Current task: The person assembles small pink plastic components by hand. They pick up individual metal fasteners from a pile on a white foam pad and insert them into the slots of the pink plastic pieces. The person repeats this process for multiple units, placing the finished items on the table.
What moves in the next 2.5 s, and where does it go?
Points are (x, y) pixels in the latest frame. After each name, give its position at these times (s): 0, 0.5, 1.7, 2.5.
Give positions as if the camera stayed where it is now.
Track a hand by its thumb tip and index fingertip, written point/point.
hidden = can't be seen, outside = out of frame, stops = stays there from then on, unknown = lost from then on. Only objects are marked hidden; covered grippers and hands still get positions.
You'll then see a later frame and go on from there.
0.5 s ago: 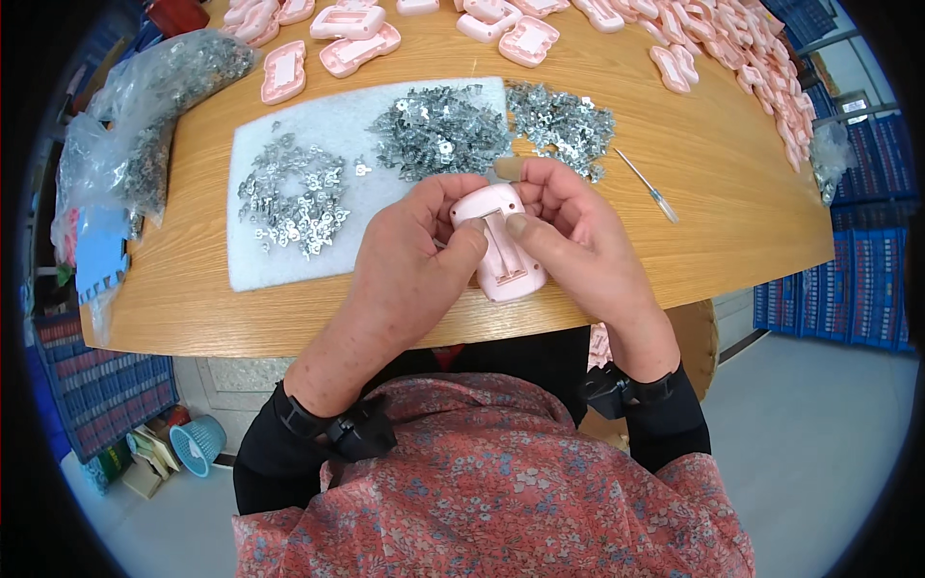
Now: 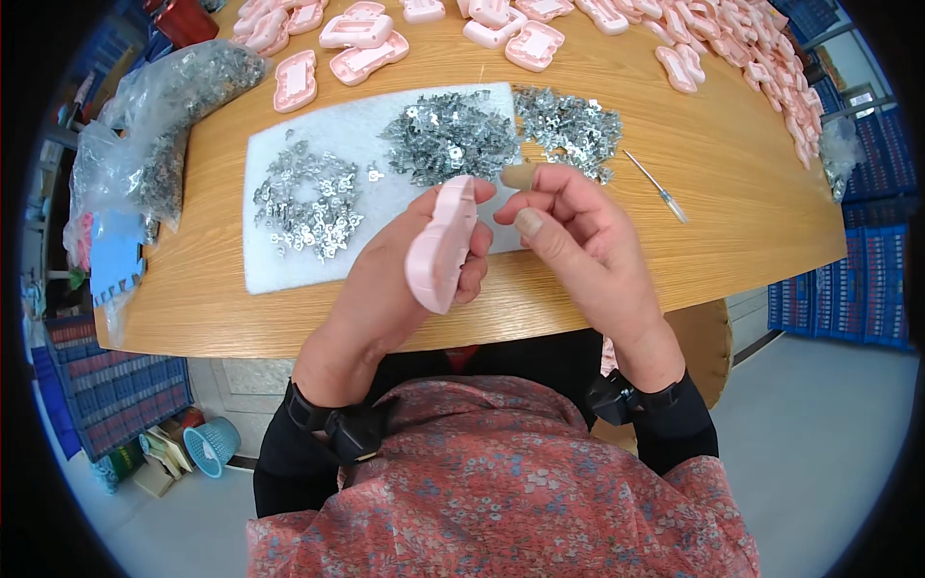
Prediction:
pink plastic shell: (441, 244) (429, 247) (449, 268) (474, 280)
left hand: (460, 198)/(492, 194) (433, 195)/(477, 194) (455, 214)/(508, 185) (480, 263)/(491, 208)
right hand: (526, 223)/(518, 175) (493, 240)/(491, 195) (484, 264)/(491, 212) (515, 288)/(519, 228)

